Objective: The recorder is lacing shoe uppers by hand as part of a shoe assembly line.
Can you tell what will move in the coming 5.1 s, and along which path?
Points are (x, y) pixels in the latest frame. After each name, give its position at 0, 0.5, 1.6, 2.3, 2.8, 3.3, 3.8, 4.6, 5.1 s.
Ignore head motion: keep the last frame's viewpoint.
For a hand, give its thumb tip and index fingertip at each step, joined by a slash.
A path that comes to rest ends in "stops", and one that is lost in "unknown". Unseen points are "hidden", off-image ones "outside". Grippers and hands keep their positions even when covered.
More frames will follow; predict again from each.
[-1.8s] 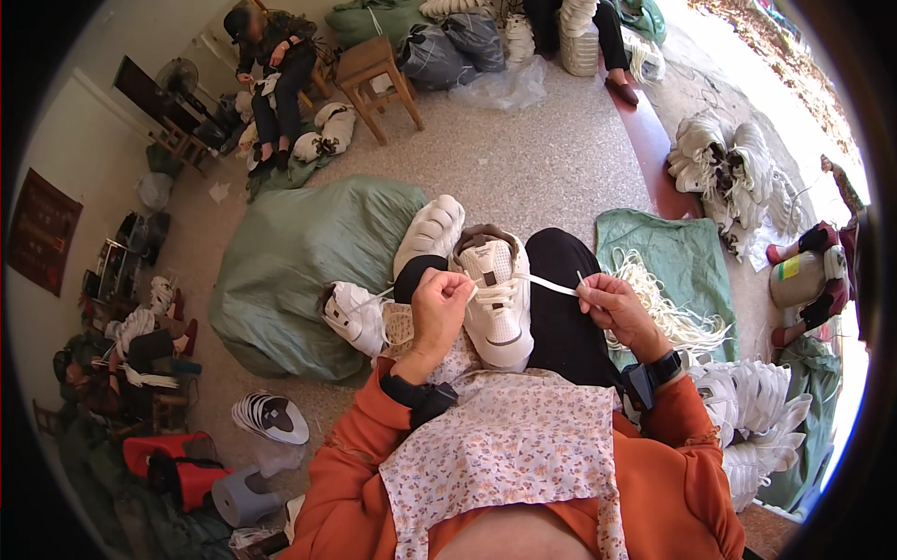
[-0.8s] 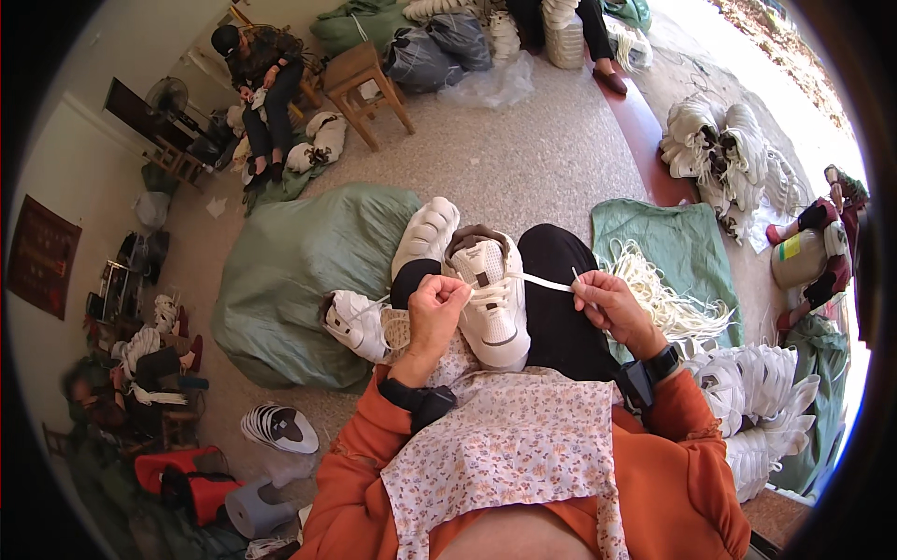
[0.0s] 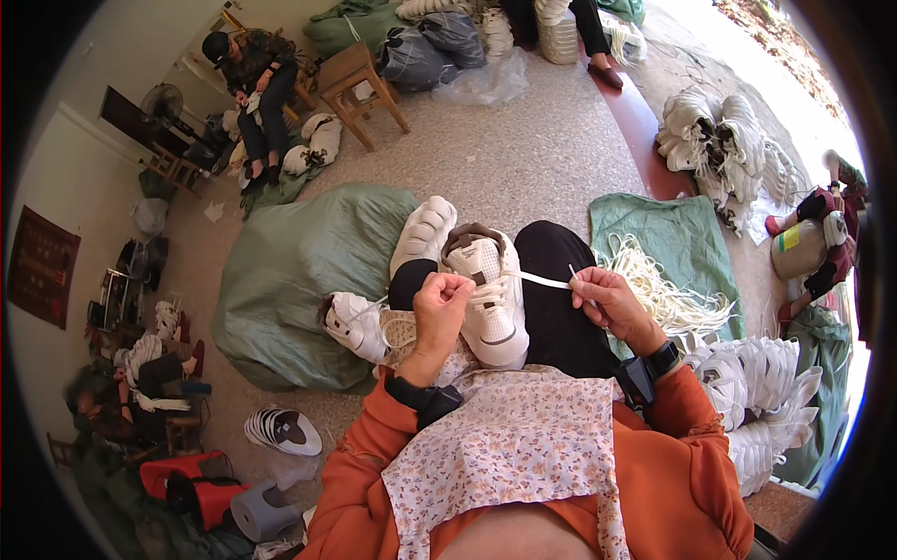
flat white shoelace: (505, 283) (498, 285) (493, 287) (554, 262) (499, 279) (495, 283) (504, 276) (500, 283) (499, 286)
left hand: (469, 281)/(466, 287) (472, 284)/(470, 278) (475, 266)/(472, 253) (467, 273)/(465, 245) (472, 275)/(467, 276) (477, 284)/(471, 280) (473, 275)/(469, 233) (478, 287)/(476, 253) (477, 286)/(482, 252)
right hand: (577, 280)/(578, 288) (534, 278)/(535, 277) (520, 268)/(514, 262) (692, 200)/(693, 211) (503, 265)/(505, 255) (501, 270)/(506, 262) (536, 253)/(543, 252) (506, 280)/(505, 274) (498, 282)/(496, 276)

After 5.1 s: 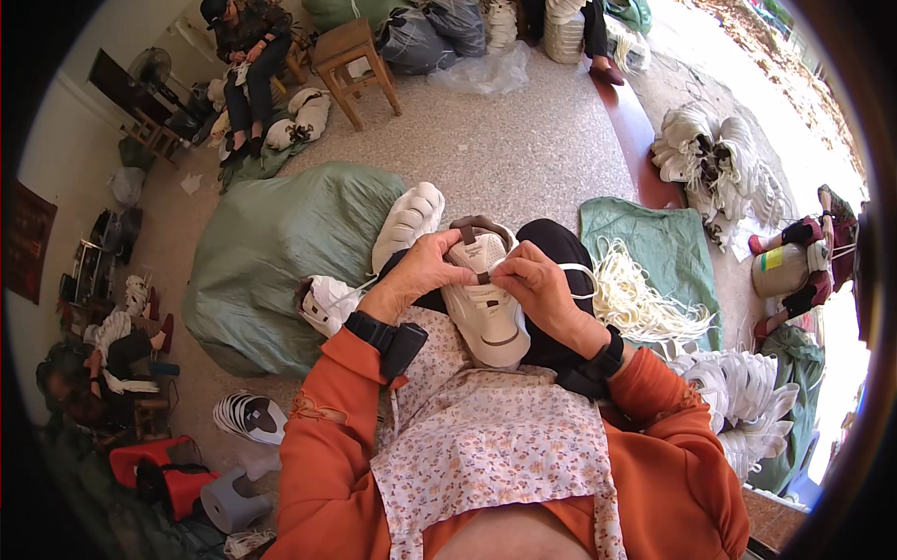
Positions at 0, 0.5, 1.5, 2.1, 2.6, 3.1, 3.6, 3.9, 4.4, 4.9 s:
flat white shoelace: (499, 283) (492, 287) (491, 289) (494, 289) (492, 286) (456, 282) (469, 282) (484, 278) (492, 277) (507, 264)
left hand: (476, 281)/(481, 246) (474, 278)/(482, 245) (468, 285)/(465, 277) (468, 284)/(463, 279) (470, 280)/(463, 278) (284, 295)/(280, 297) (352, 315)/(338, 295) (453, 292)/(447, 266) (471, 262)/(461, 241) (495, 240)/(480, 235)
right hand: (499, 279)/(497, 273) (495, 272)/(495, 264) (497, 275)/(497, 268) (496, 275)/(496, 266) (496, 273)/(495, 264) (504, 260)/(498, 244) (531, 250)/(528, 272) (515, 235)/(518, 259) (537, 233)/(534, 230) (581, 227)/(570, 228)

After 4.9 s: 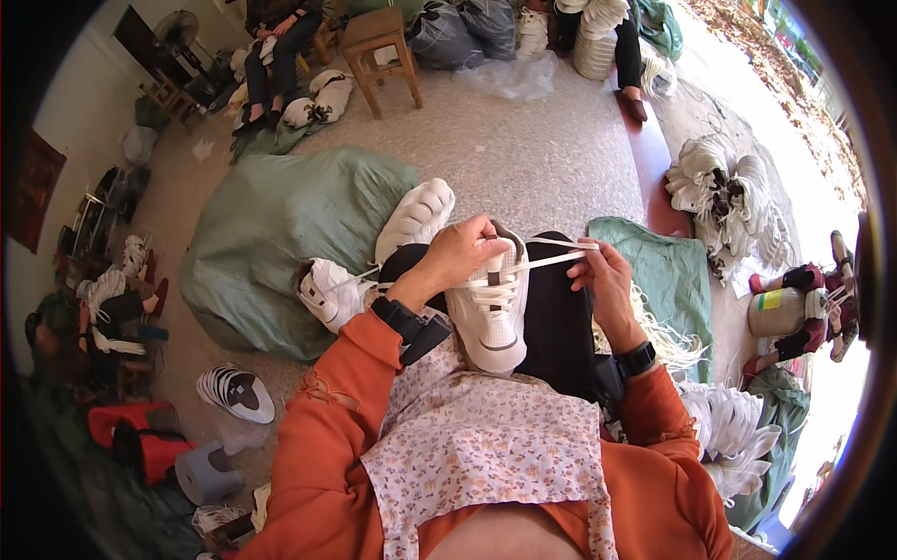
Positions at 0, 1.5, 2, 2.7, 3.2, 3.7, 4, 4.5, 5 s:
flat white shoelace: (513, 272) (507, 279) (496, 293) (511, 284) (493, 272) (482, 274) (483, 276) (492, 285) (492, 281)
left hand: (505, 246)/(490, 239) (504, 260)/(505, 251) (508, 273)/(506, 265) (507, 272)/(503, 268) (393, 184)/(391, 185) (334, 216)/(330, 206) (436, 257)/(437, 238) (476, 257)/(469, 244) (482, 257)/(470, 248)
right hand: (591, 244)/(579, 244) (559, 255)/(549, 249) (534, 276)/(532, 273) (520, 275)/(520, 249) (519, 271)/(519, 253) (536, 265)/(527, 251) (538, 277)/(525, 275) (545, 276)/(532, 278) (530, 268)/(527, 258)

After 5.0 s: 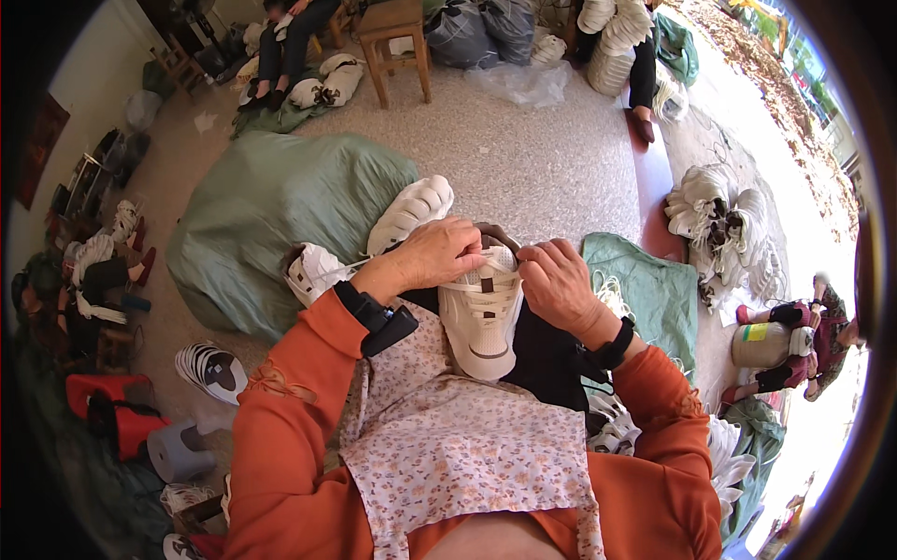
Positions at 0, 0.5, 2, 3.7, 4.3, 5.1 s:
left hand: (480, 261)/(468, 251) (487, 230)/(474, 218) (299, 273)/(318, 280) (453, 289)/(447, 284) (463, 302)/(459, 294) (460, 302)/(451, 301)
right hand: (527, 278)/(526, 267) (538, 297)/(522, 252) (658, 258)/(657, 253) (484, 276)/(488, 271) (480, 278)/(486, 273) (540, 206)/(546, 207)

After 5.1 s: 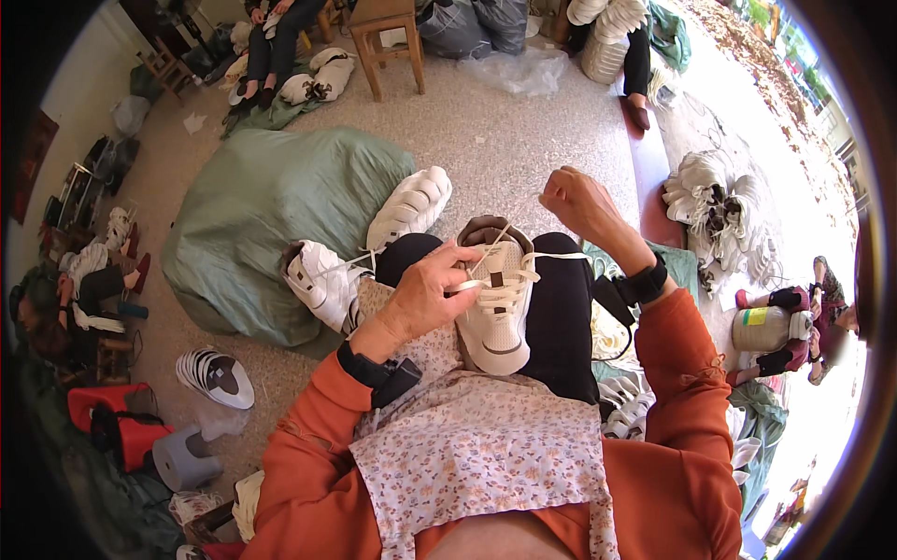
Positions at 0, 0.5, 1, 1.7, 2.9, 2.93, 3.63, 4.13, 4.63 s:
left hand: (469, 296)/(459, 295) (455, 330)/(455, 323) (471, 308)/(454, 297) (473, 303)/(465, 296) (468, 282)/(464, 282) (468, 286)/(463, 285) (465, 274)/(462, 264) (483, 271)/(467, 268) (470, 267)/(468, 255)
right hand: (546, 196)/(552, 197) (552, 215)/(563, 224) (530, 224)/(527, 220) (485, 276)/(489, 271) (519, 225)/(518, 219) (523, 222)/(524, 217) (555, 269)/(537, 249) (541, 256)/(534, 244) (513, 253)/(505, 246)

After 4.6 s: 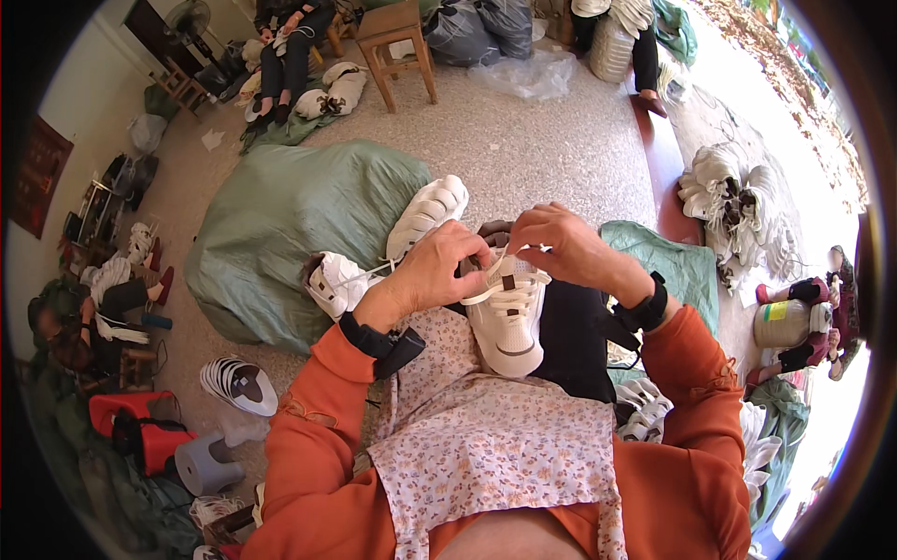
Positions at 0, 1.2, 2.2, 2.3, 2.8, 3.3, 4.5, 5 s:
flat white shoelace: (507, 284) (509, 286) (512, 283) (516, 287) (508, 266) (512, 271) (510, 273) (504, 273)
left hand: (483, 271)/(480, 260) (476, 272)/(466, 269) (507, 255)/(504, 253) (507, 258)/(507, 259) (513, 245)/(529, 260) (510, 241)/(521, 257) (481, 240)/(496, 253) (467, 252)/(477, 255)
right hand: (524, 257)/(516, 250) (505, 264)/(506, 257) (537, 236)/(548, 254) (495, 238)/(504, 257) (551, 201)/(557, 232) (546, 213)/(541, 227) (633, 204)/(603, 202) (636, 217)/(615, 217)

